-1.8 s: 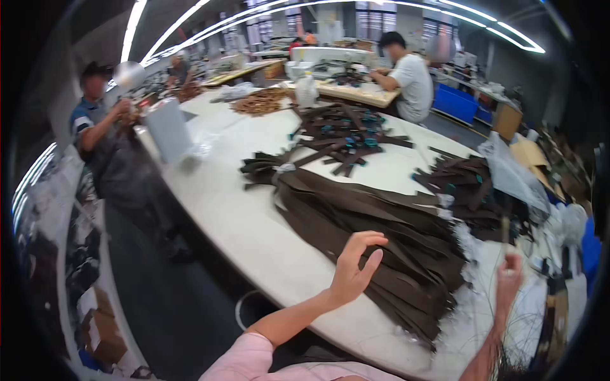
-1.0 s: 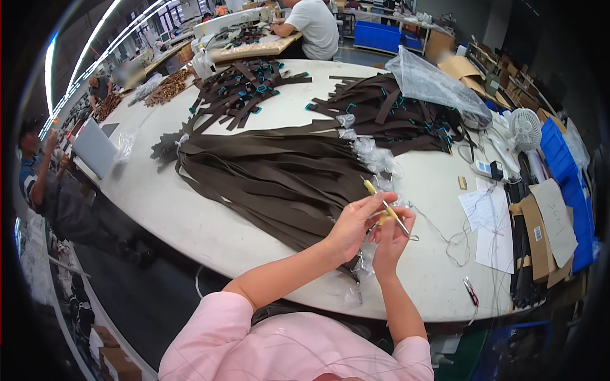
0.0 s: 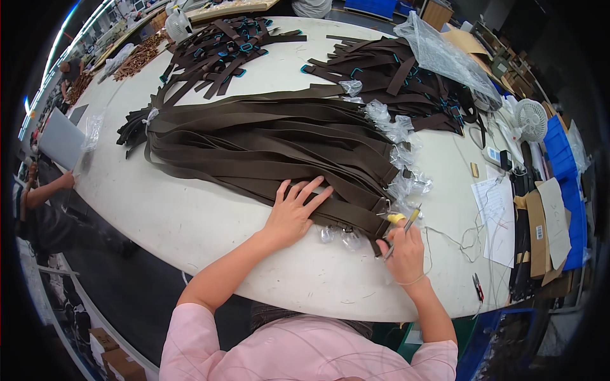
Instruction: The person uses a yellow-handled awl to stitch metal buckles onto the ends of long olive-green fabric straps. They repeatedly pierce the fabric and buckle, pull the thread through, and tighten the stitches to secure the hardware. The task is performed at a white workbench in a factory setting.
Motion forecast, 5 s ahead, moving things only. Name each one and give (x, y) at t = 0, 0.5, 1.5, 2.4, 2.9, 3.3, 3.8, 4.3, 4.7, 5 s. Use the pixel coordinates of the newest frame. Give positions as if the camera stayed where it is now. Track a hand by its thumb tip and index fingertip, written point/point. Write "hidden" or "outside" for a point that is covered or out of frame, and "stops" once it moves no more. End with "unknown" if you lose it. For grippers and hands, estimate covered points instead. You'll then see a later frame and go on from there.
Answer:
yellow-handled corded pen tool: (403, 231) (408, 248) (398, 249) (377, 271) (385, 281) (391, 277) (382, 276) (396, 268) (434, 266) (387, 278)
olive-green strap with metal buckle: hidden hidden (270, 199) (251, 219) (252, 222) (246, 227) (257, 226) stops
left hand: (309, 216)/(330, 190) (342, 226)/(372, 208) (323, 232)/(330, 209) (336, 274)/(349, 252) (321, 277)/(336, 258) (336, 261)/(341, 258) (343, 269)/(353, 253) (341, 265)/(354, 256) (349, 269)/(359, 255) (346, 270)/(355, 251)
right hand: (379, 245)/(391, 237) (386, 254)/(395, 252) (371, 255)/(386, 255) (366, 263)/(366, 255) (367, 281)/(364, 273) (364, 277)/(373, 275) (362, 276)/(371, 275) (378, 267)/(383, 266) (438, 278)/(426, 246) (368, 275)/(375, 269)

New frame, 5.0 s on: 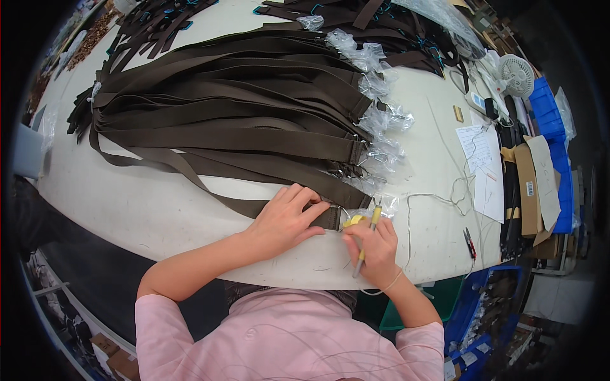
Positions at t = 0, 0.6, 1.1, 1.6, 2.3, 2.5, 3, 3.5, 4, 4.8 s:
yellow-handled corded pen tool: (368, 238) (392, 236) (359, 230) (354, 214) (330, 202) (349, 202) (328, 186) (374, 179) (382, 219) (363, 226)
olive-green strap with metal buckle: (204, 188) (201, 191) (198, 193) (178, 182) (173, 180) (175, 184) (172, 183) (180, 182) (172, 202) (189, 194)
left hand: (317, 231)/(325, 206) (314, 233)/(320, 208) (304, 252)/(314, 237) (283, 199)/(289, 198) (261, 167)/(277, 181) (277, 181)/(283, 192) (260, 171)/(279, 183) (289, 183)/(298, 181) (287, 245)/(291, 209) (309, 241)/(316, 212)
right hand: (344, 236)/(351, 228) (357, 243)/(375, 241) (330, 231)/(346, 232) (335, 220)/(344, 215) (296, 209)/(322, 204) (314, 200)/(337, 203) (304, 191)/(315, 188) (353, 166)/(362, 178) (360, 212)/(371, 218) (342, 222)/(353, 229)

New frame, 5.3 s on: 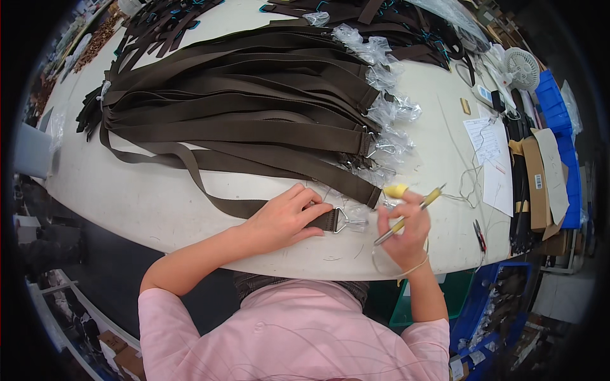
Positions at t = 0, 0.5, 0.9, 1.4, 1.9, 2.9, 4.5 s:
yellow-handled corded pen tool: (408, 216) (354, 225) (334, 214) (330, 190) (336, 203) (356, 215) (356, 213)
olive-green strap with metal buckle: (202, 189) (180, 189) (179, 193) (189, 186) (207, 174) (211, 179) (214, 175)
left hand: (317, 235)/(331, 208) (286, 232)/(295, 205) (278, 213)/(290, 200) (297, 208)/(292, 186) (311, 198)/(304, 192) (324, 225)/(322, 221) (320, 216)/(318, 213)
right hand: (379, 208)/(394, 212) (332, 226)/(343, 229) (322, 217)/(326, 217) (320, 201)/(321, 198) (328, 212)/(330, 212) (350, 219)/(346, 215) (339, 210)/(344, 209)

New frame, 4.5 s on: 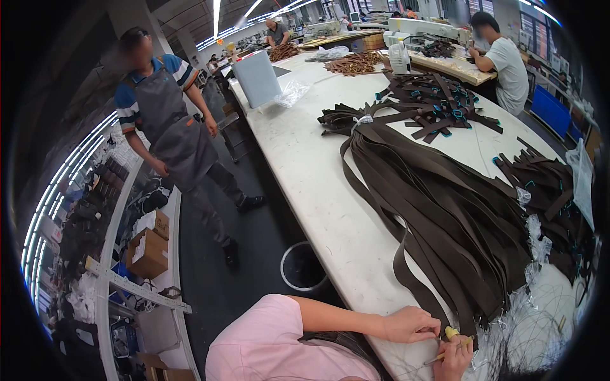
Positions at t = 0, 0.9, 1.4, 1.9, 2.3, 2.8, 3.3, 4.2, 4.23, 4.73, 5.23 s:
yellow-handled corded pen tool: (448, 352) (447, 351) (444, 352) (440, 353) (442, 355) (441, 355) (443, 355) (460, 342) (460, 343) (441, 366) (442, 367)
left hand: (431, 336)/(432, 333) (416, 332)/(424, 331) (439, 319)/(436, 319) (428, 328)/(427, 327) (431, 327)/(427, 326) (431, 325)/(436, 322) (423, 327)/(446, 324) (448, 313)/(451, 311) (448, 312)/(451, 310) (415, 329)/(424, 332) (434, 329)/(439, 329)
right hand: (441, 342)/(445, 344) (437, 340)/(444, 345) (432, 345)/(441, 353) (425, 344)/(438, 353) (431, 346)/(438, 351) (432, 348)/(440, 355) (436, 347)/(442, 356) (453, 332)/(458, 336) (453, 332)/(458, 336) (429, 356)/(436, 364) (432, 356)/(437, 365)

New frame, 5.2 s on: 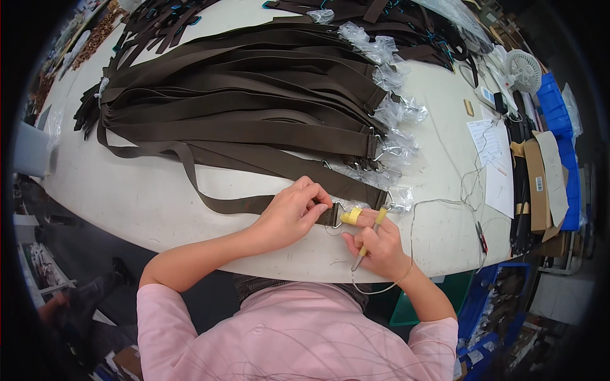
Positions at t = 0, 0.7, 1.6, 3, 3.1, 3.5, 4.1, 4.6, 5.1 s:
yellow-handled corded pen tool: (370, 237) (404, 251) (381, 227) (377, 228) (370, 237) (367, 247) (400, 221) (380, 212) (378, 212)
left hand: (319, 210)/(324, 206) (331, 213)/(326, 204) (322, 229)/(322, 222) (335, 214)/(335, 210) (336, 215)/(336, 211) (334, 207)/(333, 204) stops
right hand: (346, 235)/(362, 240) (390, 267)/(383, 242) (360, 215)/(355, 208) (349, 222)/(365, 224) (348, 232)/(361, 235) (352, 239)/(360, 244) (405, 200)/(371, 218) (369, 189)/(359, 213) (365, 191)/(357, 215)

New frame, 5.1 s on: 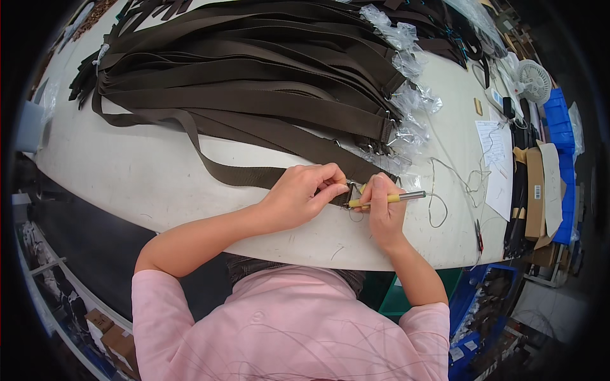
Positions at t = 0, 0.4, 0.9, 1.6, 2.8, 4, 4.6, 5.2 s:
yellow-handled corded pen tool: (386, 199) (391, 196) (388, 195) (381, 195) (391, 186) (388, 185) stops
left hand: (341, 189)/(337, 187) (336, 181)/(338, 172) (317, 200)/(335, 194) (319, 201)/(329, 194) (331, 187)/(332, 181) (334, 188)/(337, 182) unknown
right hand: (376, 176)/(364, 200) (388, 172)/(371, 196) (381, 171)/(365, 198) (369, 172)/(356, 196) (388, 163)/(371, 186) (384, 161)/(366, 186) (376, 161)/(362, 184) (378, 158)/(362, 182)

